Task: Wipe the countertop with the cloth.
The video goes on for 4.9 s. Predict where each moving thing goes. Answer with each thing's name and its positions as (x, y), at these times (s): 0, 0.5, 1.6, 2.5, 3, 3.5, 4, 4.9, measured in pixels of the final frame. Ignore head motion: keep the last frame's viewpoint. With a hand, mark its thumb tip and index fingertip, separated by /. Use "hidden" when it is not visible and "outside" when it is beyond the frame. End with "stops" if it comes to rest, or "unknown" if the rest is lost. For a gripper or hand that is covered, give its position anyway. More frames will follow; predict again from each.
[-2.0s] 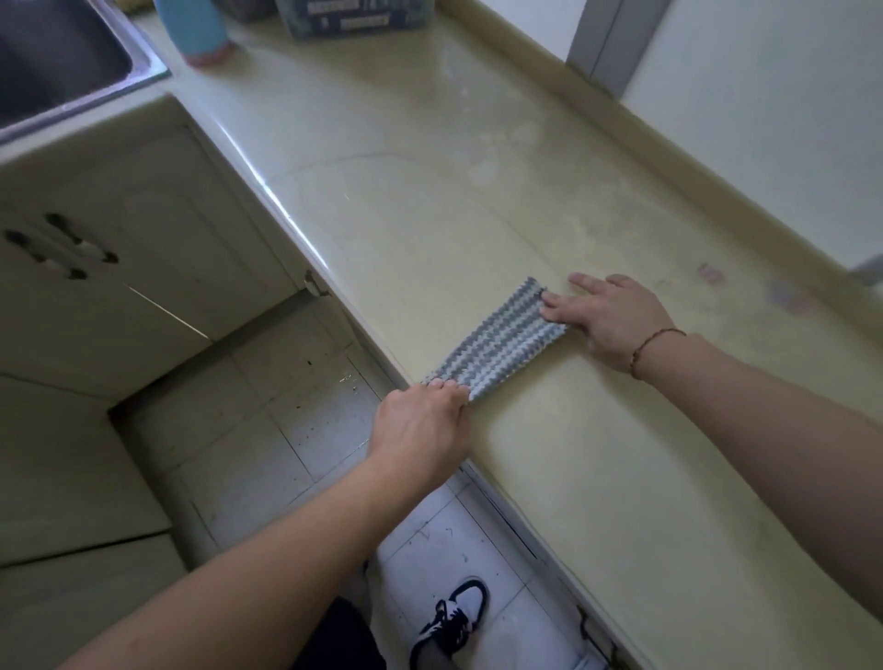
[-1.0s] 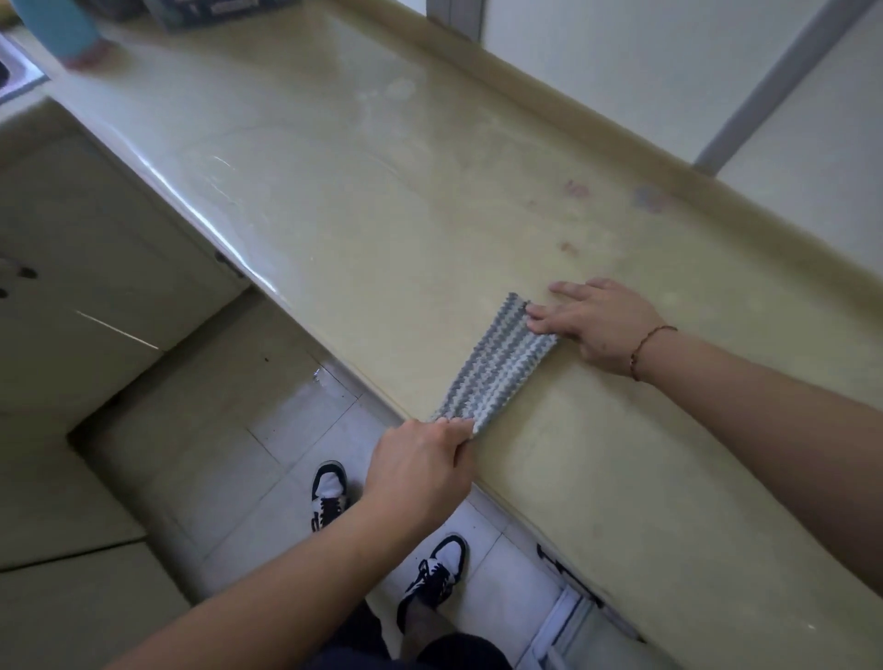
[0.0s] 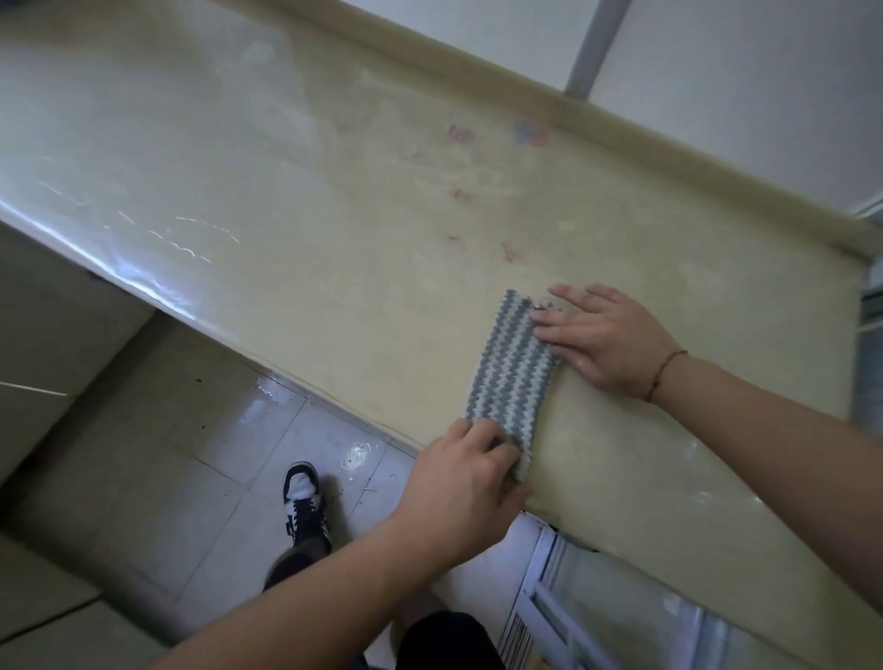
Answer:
gray and white striped cloth: (510, 378) (531, 385) (432, 337) outside outside outside outside outside
left hand: (524, 482)/(508, 468) (473, 395)/(475, 400) (407, 317)/(432, 320) outside outside outside outside outside
right hand: (553, 346)/(539, 338) (587, 365)/(567, 352) (437, 336)/(441, 299) outside outside outside outside outside

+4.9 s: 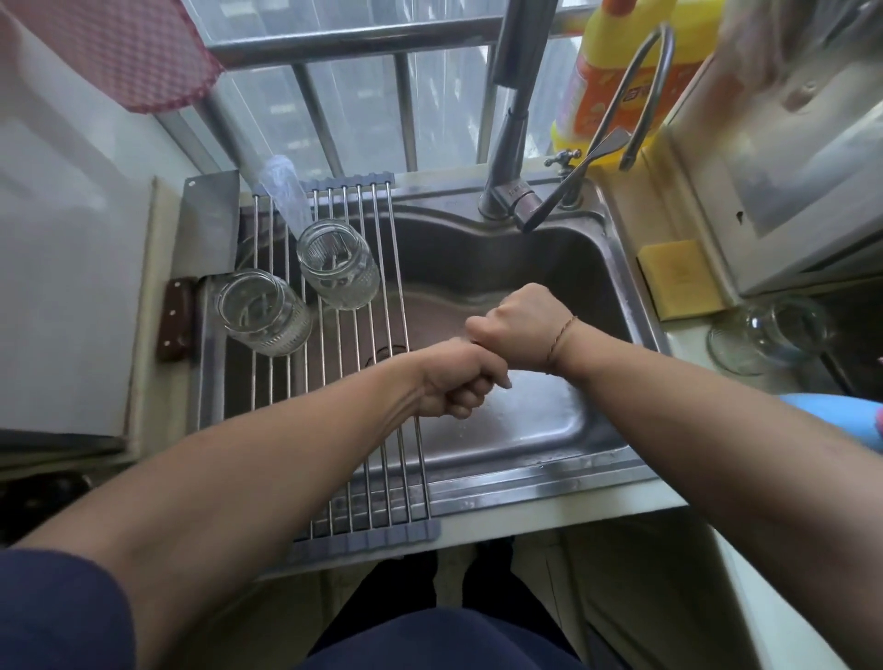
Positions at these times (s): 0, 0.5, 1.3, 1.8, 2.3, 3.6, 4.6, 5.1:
gray and white striped cloth: (553, 392) (563, 394) outside outside hidden outside outside outside
left hand: (502, 385)/(483, 367) (545, 397)/(557, 384) outside outside unknown
right hand: (491, 327)/(503, 341) (549, 423)/(556, 388) outside unknown

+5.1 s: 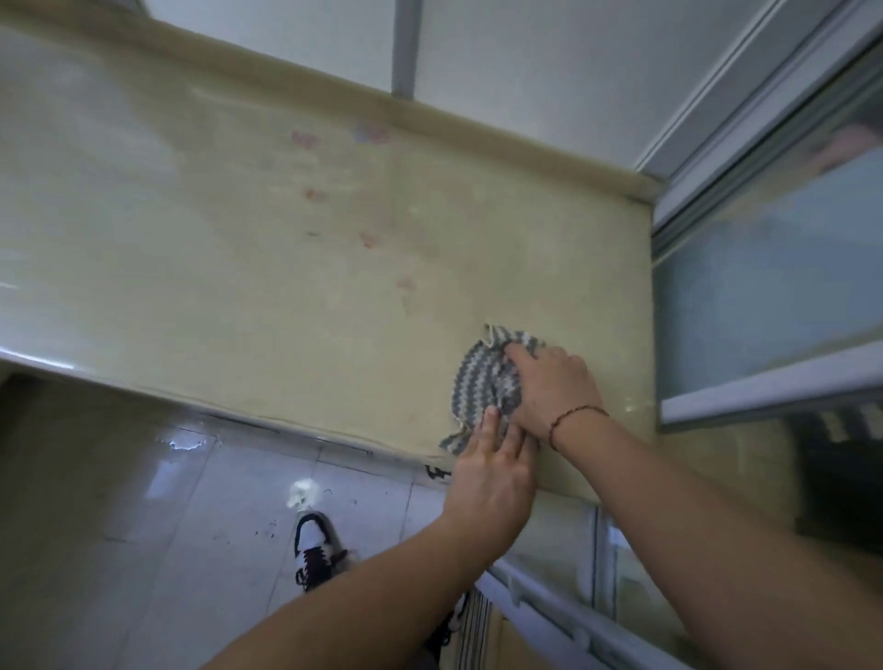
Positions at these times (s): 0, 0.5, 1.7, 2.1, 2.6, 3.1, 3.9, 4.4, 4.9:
gray and white striped cloth: (487, 381) (608, 413) (331, 360) (138, 291) outside outside outside outside outside
left hand: (520, 478)/(517, 454) (577, 473)/(612, 456) (260, 375)/(267, 386) (80, 319)/(81, 333) outside outside outside outside outside
right hand: (509, 400)/(506, 349) (620, 443)/(628, 444) (300, 399)/(315, 395) (121, 333)/(146, 320) outside outside outside outside outside

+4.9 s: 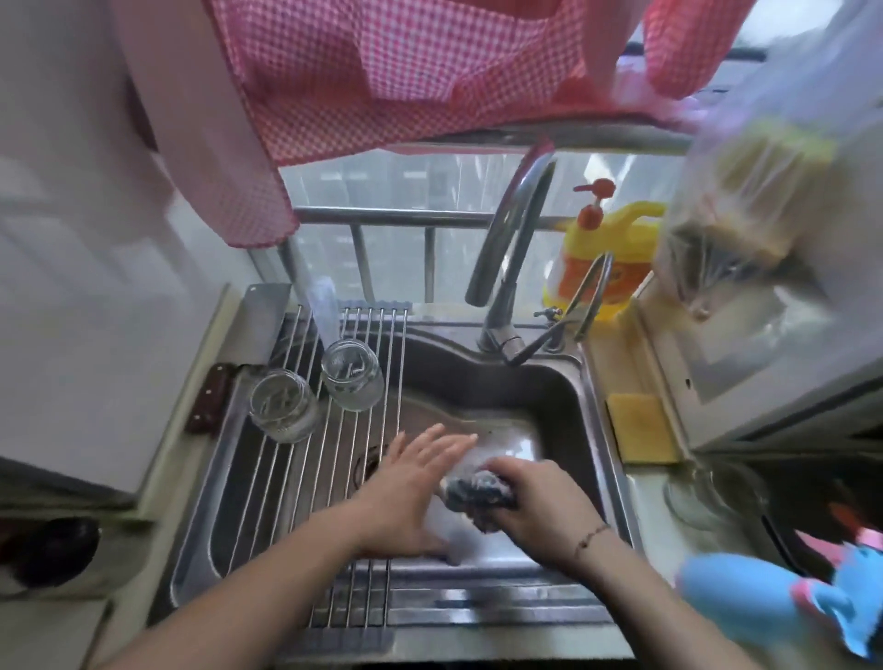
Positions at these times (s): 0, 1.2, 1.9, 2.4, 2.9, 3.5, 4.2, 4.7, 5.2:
gray and white striped cloth: (476, 490) hidden (481, 471) (495, 449) hidden hidden (619, 603) outside outside
left hand: (460, 555)/(475, 446) (472, 521)/(483, 516) (465, 485)/(478, 461) (491, 425)/(486, 457) (492, 351)/(471, 402) (504, 393)/(480, 425) (625, 589)/(626, 577) outside unknown
right hand: (475, 513)/(470, 481) (485, 495)/(483, 478) (466, 495)/(474, 485) (483, 458)/(483, 393) (498, 352)/(487, 407) (499, 412)/(490, 445) (625, 598)/(642, 593) outside unknown

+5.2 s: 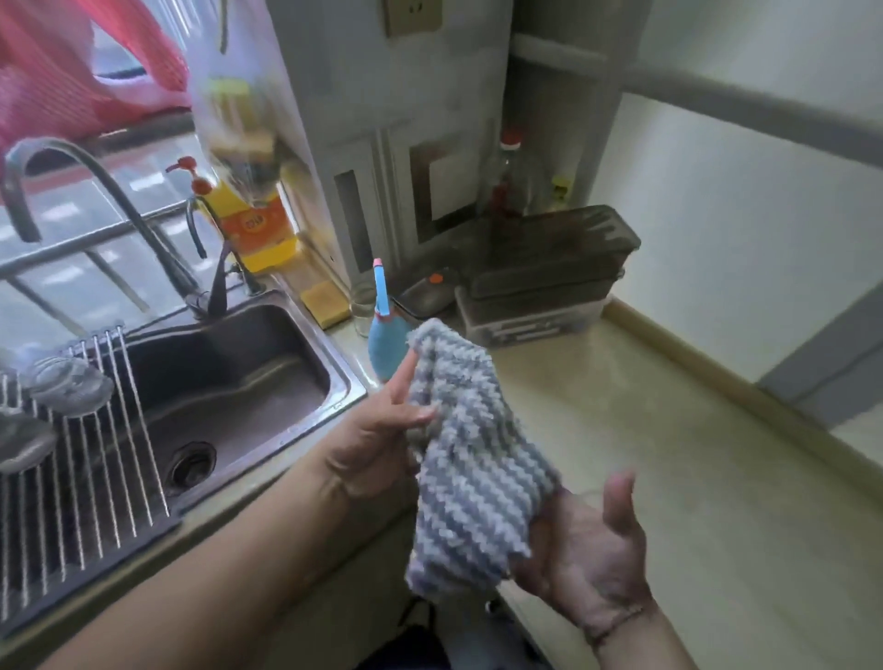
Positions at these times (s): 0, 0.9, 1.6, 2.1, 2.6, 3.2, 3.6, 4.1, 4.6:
gray and white striped cloth: (472, 463) (451, 439) (446, 404) (468, 452) (437, 448) (414, 410) (419, 398) (438, 418) (512, 494)
left hand: (452, 425)/(471, 344) (382, 434)/(395, 418) (371, 373)/(433, 392) (402, 455)/(423, 436) (385, 450)/(365, 446) (396, 422)/(395, 403) (406, 412)/(406, 400) (416, 445)/(423, 438) (525, 525)/(507, 509)
right hand: (586, 450)/(492, 453) (492, 423)/(493, 429) (472, 383)/(487, 335) (532, 462)/(534, 423) (492, 439)/(482, 403) (440, 409)/(440, 399) (428, 387)/(425, 381) (447, 412)/(444, 409) (536, 490)/(524, 468)

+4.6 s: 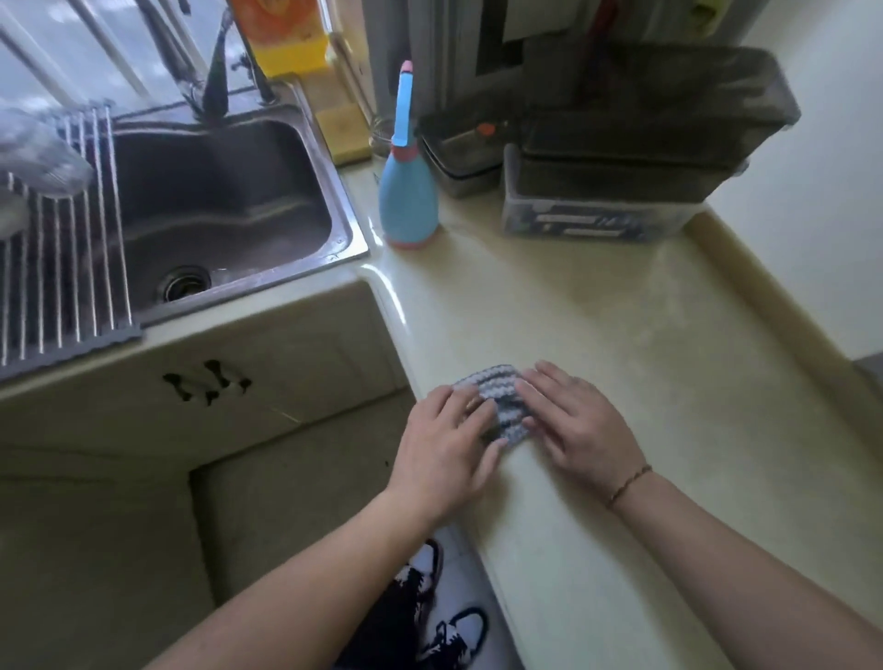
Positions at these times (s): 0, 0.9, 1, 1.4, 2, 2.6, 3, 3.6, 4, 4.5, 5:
gray and white striped cloth: (498, 403) (452, 311) (464, 349) (587, 652) (598, 628) (498, 407) outside outside (618, 642) outside outside
left hand: (502, 439)/(488, 417) (448, 325)/(453, 320) (466, 364)/(471, 354) outside (576, 665)/(599, 647) (487, 436)/(492, 438) outside outside outside outside outside
right hand: (527, 407)/(522, 380) (489, 322)/(463, 289) (507, 367)/(478, 333) outside/(606, 634) (639, 626)/(599, 584) (525, 407)/(495, 378) outside outside (645, 641)/(617, 599) outside outside

